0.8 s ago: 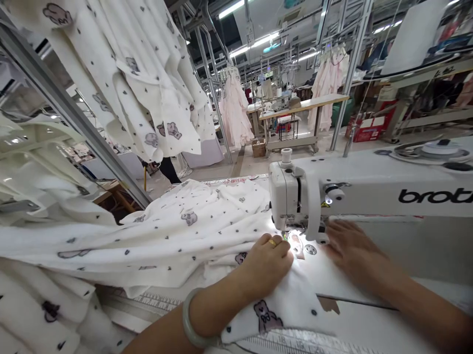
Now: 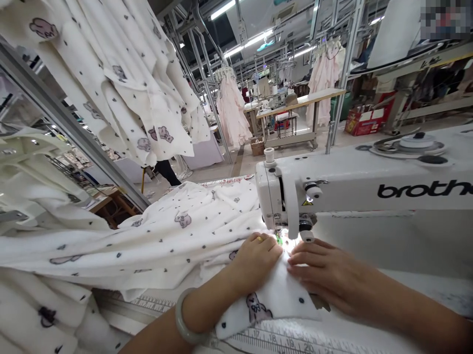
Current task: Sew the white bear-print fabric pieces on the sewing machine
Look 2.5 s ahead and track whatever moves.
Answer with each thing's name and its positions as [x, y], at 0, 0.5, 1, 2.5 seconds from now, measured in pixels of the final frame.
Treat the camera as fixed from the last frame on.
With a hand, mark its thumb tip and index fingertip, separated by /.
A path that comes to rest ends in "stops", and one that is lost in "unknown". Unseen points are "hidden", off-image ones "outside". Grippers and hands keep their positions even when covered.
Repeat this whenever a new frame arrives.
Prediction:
white bear-print fleece garment: [203, 236] [197, 249] [195, 242] [195, 244]
left hand: [269, 256]/[277, 256] [271, 284]/[281, 285] [276, 266]/[277, 269] [285, 273]/[283, 279]
right hand: [301, 280]/[288, 281] [306, 324]/[311, 338] [299, 309]/[292, 312] [299, 290]/[309, 303]

